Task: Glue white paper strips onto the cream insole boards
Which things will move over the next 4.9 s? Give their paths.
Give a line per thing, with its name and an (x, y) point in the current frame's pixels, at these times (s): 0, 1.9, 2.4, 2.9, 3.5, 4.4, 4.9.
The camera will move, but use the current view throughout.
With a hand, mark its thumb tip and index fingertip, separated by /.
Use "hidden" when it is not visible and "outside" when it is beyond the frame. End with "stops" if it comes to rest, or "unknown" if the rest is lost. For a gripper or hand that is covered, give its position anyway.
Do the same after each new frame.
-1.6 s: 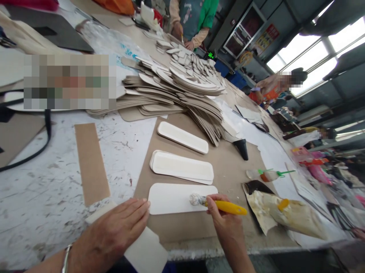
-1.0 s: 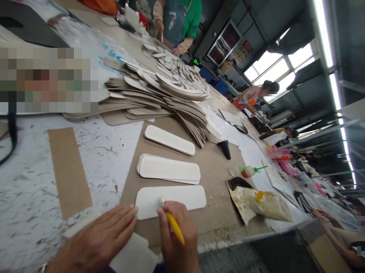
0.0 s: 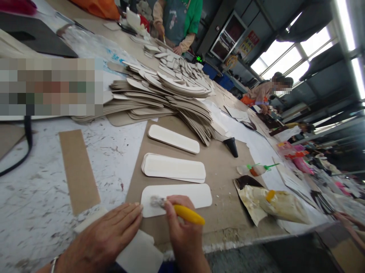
yellow-handled glue brush: (178, 210) (286, 195) (318, 219) (259, 206) (190, 205) (213, 215) (213, 209)
bundle of white paper strips: (131, 246) hidden hidden (137, 241) (129, 248) (131, 246) (133, 249)
right hand: (173, 203)/(168, 205) (282, 187)/(281, 194) (326, 212)/(317, 214) (259, 199)/(256, 201) (186, 197)/(182, 197) (207, 209)/(203, 207) (203, 202)/(199, 202)

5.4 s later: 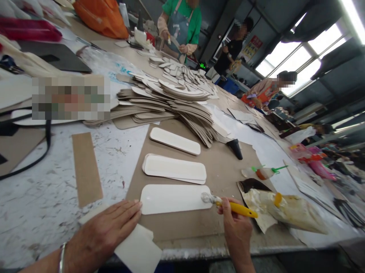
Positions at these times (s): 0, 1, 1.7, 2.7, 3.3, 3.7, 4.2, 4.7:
yellow-handled glue brush: (229, 206) (220, 204) (169, 222) (176, 225) (196, 201) (168, 186) (165, 186) (209, 197)
bundle of white paper strips: (130, 241) (110, 233) (122, 229) (121, 249) (103, 244) (95, 242) (132, 234) (130, 232)
single white paper strip: hidden hidden hidden (147, 226) (177, 218) (168, 220) (172, 213) (175, 202)
left hand: (124, 220)/(143, 215) (127, 207)/(139, 203) (151, 246)/(154, 227) (146, 227)/(151, 222) unknown
right hand: (223, 196)/(222, 200) (218, 198)/(207, 200) (142, 219)/(150, 218) (160, 213)/(162, 211) (176, 206)/(180, 211) (160, 192)/(164, 197) (160, 190)/(159, 194) (202, 197)/(201, 200)

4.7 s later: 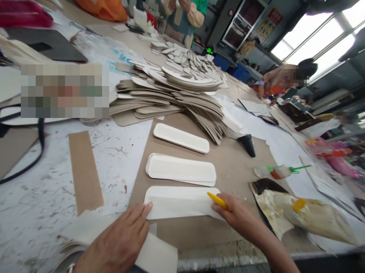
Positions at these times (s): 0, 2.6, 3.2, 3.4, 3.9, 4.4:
yellow-handled glue brush: (221, 202) (222, 180) (226, 197) (225, 198) (226, 162) (218, 141)
bundle of white paper strips: (134, 243) (131, 178) (122, 179) (127, 181) (138, 139) (142, 124)
single white paper strip: (182, 208) (183, 171) hidden hidden hidden (184, 134)
cream insole board: (182, 202) (183, 171) (179, 181) (179, 181) (183, 151) (183, 135)
small stack of papered insole boards: (181, 169) (183, 176) (179, 185) (179, 185) (182, 155) (183, 139)
left hand: (135, 225)/(148, 223) (157, 165)/(144, 178) (139, 179)/(138, 173) (142, 180)/(141, 177) (157, 141)/(144, 149) (164, 119)/(153, 129)
right hand: (212, 203)/(211, 205) (208, 172)/(212, 176) (220, 194)/(214, 193) (220, 197)/(212, 193) (215, 155)/(218, 163) (211, 141)/(212, 143)

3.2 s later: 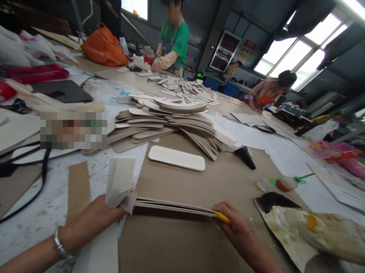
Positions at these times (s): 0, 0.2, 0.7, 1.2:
yellow-handled glue brush: (225, 219) (224, 221) (221, 179) (212, 157)
bundle of white paper strips: (114, 209) (119, 210) (131, 165) (135, 150)
cream insole board: (174, 205) (174, 205) (176, 171) (177, 155)
small stack of papered insole boards: (174, 209) (174, 210) (176, 175) (177, 157)
left hand: (131, 206)/(132, 200) (133, 208)/(134, 204) (149, 165)/(137, 174) (155, 143)/(147, 153)
right hand: (217, 216)/(211, 216) (219, 220)/(210, 216) (209, 173)/(214, 181) (205, 158)/(206, 160)

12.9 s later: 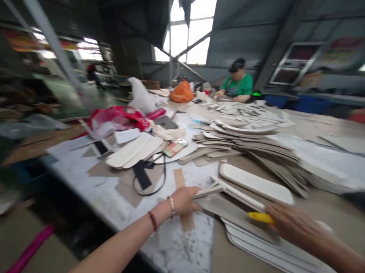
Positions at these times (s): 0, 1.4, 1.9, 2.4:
bundle of white paper strips: (191, 201) hidden hidden (219, 222)
bunch of plain insole boards: (257, 220) (277, 233) (285, 245) (295, 260)

